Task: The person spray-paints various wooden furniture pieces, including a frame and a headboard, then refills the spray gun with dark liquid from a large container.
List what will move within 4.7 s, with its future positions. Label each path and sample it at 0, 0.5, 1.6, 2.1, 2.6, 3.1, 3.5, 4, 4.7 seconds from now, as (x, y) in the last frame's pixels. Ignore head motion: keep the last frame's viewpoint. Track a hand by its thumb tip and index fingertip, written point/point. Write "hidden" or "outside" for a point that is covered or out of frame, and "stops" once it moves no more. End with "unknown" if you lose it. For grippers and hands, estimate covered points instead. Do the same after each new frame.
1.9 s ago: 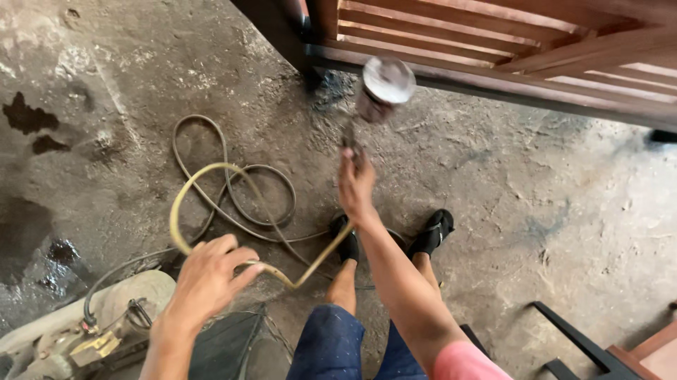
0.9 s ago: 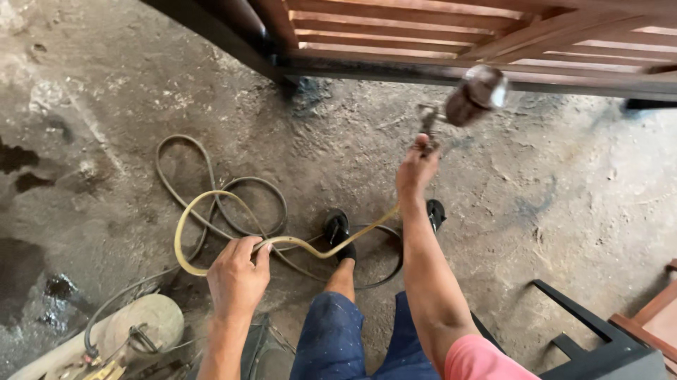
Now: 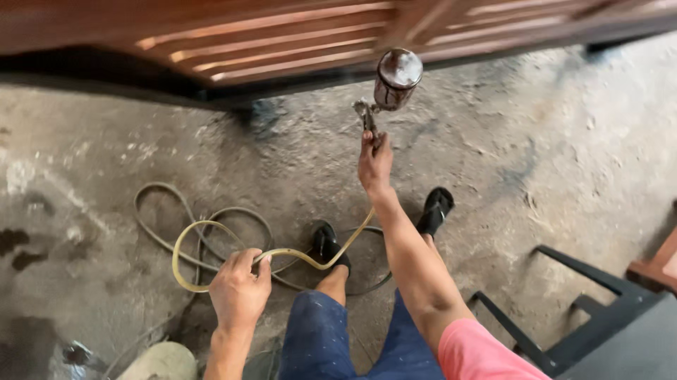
metal spray gun with paint cup: (385, 99) (498, 78) outside outside outside (559, 70) (458, 84) (350, 96) (252, 112)
long yellow air hose: (188, 285) (316, 216) (525, 132) (545, 127) (476, 158) (343, 234) (263, 279) (220, 316) (202, 342)
left hand: (266, 256)/(258, 252) (387, 204)/(379, 199) (573, 137)/(563, 133) (597, 131)/(588, 127) (537, 157)/(528, 153) (415, 218)/(408, 215) (334, 252)/(327, 250) (285, 278)/(280, 278) (264, 296)/(257, 295)
right hand: (367, 131)/(370, 140) (476, 107)/(472, 119) outside/(676, 84) outside (657, 65)/(633, 85) (530, 97)/(518, 110) (436, 117)/(434, 125) (338, 134)/(344, 138) (255, 154)/(267, 152)

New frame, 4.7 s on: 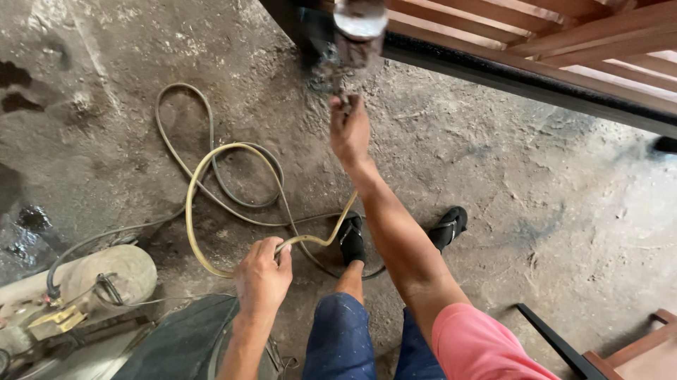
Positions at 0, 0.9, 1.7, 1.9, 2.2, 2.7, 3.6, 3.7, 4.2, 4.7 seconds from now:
metal spray gun with paint cup: (352, 55) (481, 262) (568, 280) (466, 90) hidden hidden hidden hidden hidden outside
long yellow air hose: (207, 266) outside outside outside outside outside outside outside outside outside
left hand: (287, 246)/(280, 243) (299, 329)/(288, 323) outside outside outside outside/(110, 379) outside/(23, 374) outside/(31, 368) (97, 358)/(76, 344) (142, 362)/(123, 344)
right hand: (335, 99)/(343, 103) (455, 323)/(463, 288) outside/(507, 304) (455, 248)/(470, 212) (586, 237)/(625, 150) (248, 198)/(348, 159) unknown

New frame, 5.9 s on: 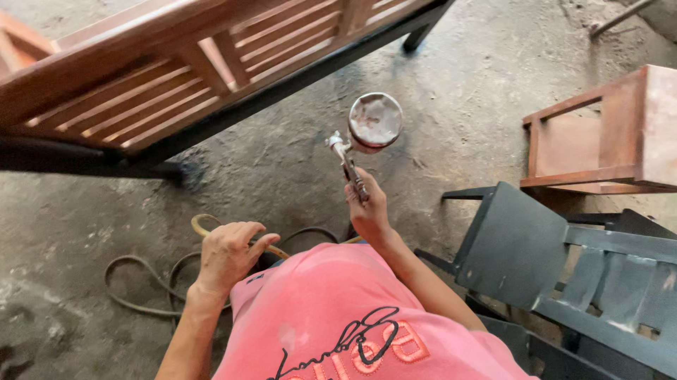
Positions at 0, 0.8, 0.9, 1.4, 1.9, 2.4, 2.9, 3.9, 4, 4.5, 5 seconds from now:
metal spray gun with paint cup: (365, 137) (457, 59) (471, 41) outside outside outside outside outside outside outside outside
long yellow air hose: (199, 227) (403, 65) (416, 46) (441, 10) (512, 37) (545, 1) outside (529, 22) (516, 37) (433, 145) (353, 268)
left hand: (274, 237)/(261, 233) (453, 101)/(485, 81) (463, 84)/(493, 65) (487, 40)/(471, 29) (521, 37)/(516, 28) (583, 9)/outside outside (547, 3)/(543, 0) (538, 13)/(533, 10) (450, 106)/(446, 105) (360, 204)/(353, 205)
right hand: (348, 187)/(350, 171) (459, 108)/(461, 87) (469, 89)/(474, 68) outside outside outside outside outside outside outside (381, 5)/(378, 18)

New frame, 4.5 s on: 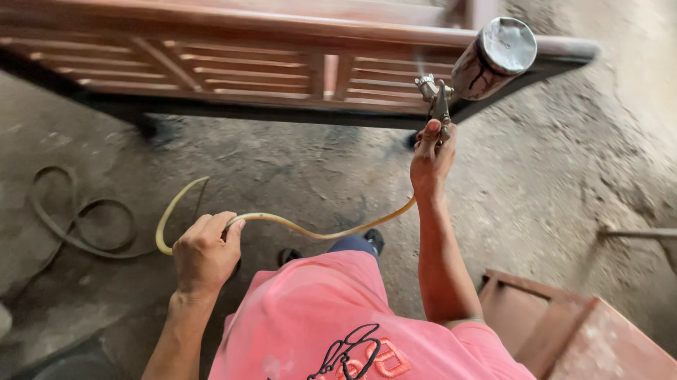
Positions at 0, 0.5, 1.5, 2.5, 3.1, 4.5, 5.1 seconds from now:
metal spray gun with paint cup: (471, 80) (260, 44) outside outside outside (492, 38) (629, 58)
long yellow air hose: (163, 247) outside outside outside outside (268, 133) (327, 146)
left hand: (239, 219)/(234, 217) (78, 256)/(67, 253) outside outside outside (255, 128)/(251, 126) (310, 135)/(308, 132)
right hand: (434, 120)/(428, 127) (238, 92)/(250, 102) outside outside outside (455, 79)/(457, 102) (606, 77)/(587, 99)

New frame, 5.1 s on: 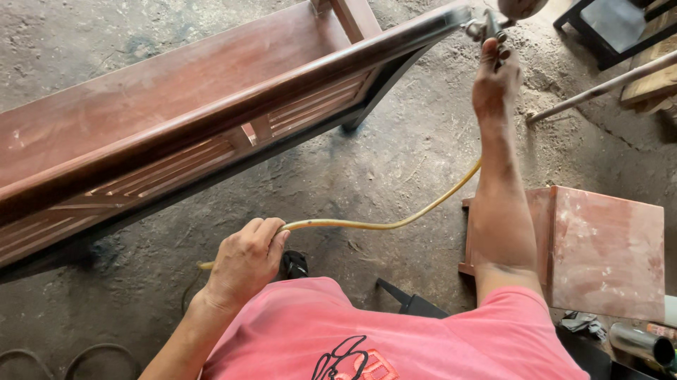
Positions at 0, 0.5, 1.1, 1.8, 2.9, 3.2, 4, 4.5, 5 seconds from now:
metal spray gun with paint cup: (504, 18) (479, 39) (182, 161) outside outside (41, 230) (370, 107) (469, 68) (445, 80)
long yellow air hose: (300, 224) (273, 247) outside outside outside outside outside (192, 332) (175, 336)
left hand: (286, 233)/(281, 230) (254, 259)/(248, 257) outside outside outside outside (221, 319)/(215, 316) (267, 281)/(262, 282) (255, 288)/(249, 290)
right hand: (494, 43)/(486, 60) (467, 73)/(451, 87) (185, 220)/(211, 216) outside outside (65, 287)/(97, 273) (352, 152)/(356, 158) (441, 99)/(433, 108) (420, 111)/(411, 118)

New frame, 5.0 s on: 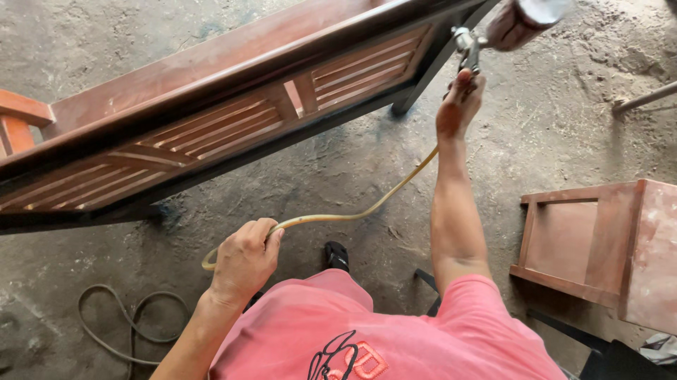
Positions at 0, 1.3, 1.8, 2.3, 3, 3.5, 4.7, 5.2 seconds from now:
metal spray gun with paint cup: (501, 35) outside outside (109, 169) (357, 77) (469, 46) (344, 85) (166, 148)
long yellow air hose: (207, 264) outside outside outside (145, 312) (200, 263) (93, 321) outside
left hand: (280, 230)/(275, 231) outside outside outside (216, 260)/(208, 253) (270, 219)/(263, 218) (162, 270)/(157, 265) (43, 367)/(34, 365)
right hand: (469, 71)/(459, 81) outside/(10, 259) outside (120, 216)/(137, 210) (339, 124)/(347, 127) (439, 84)/(440, 96) (325, 128)/(332, 131) (169, 197)/(186, 189)

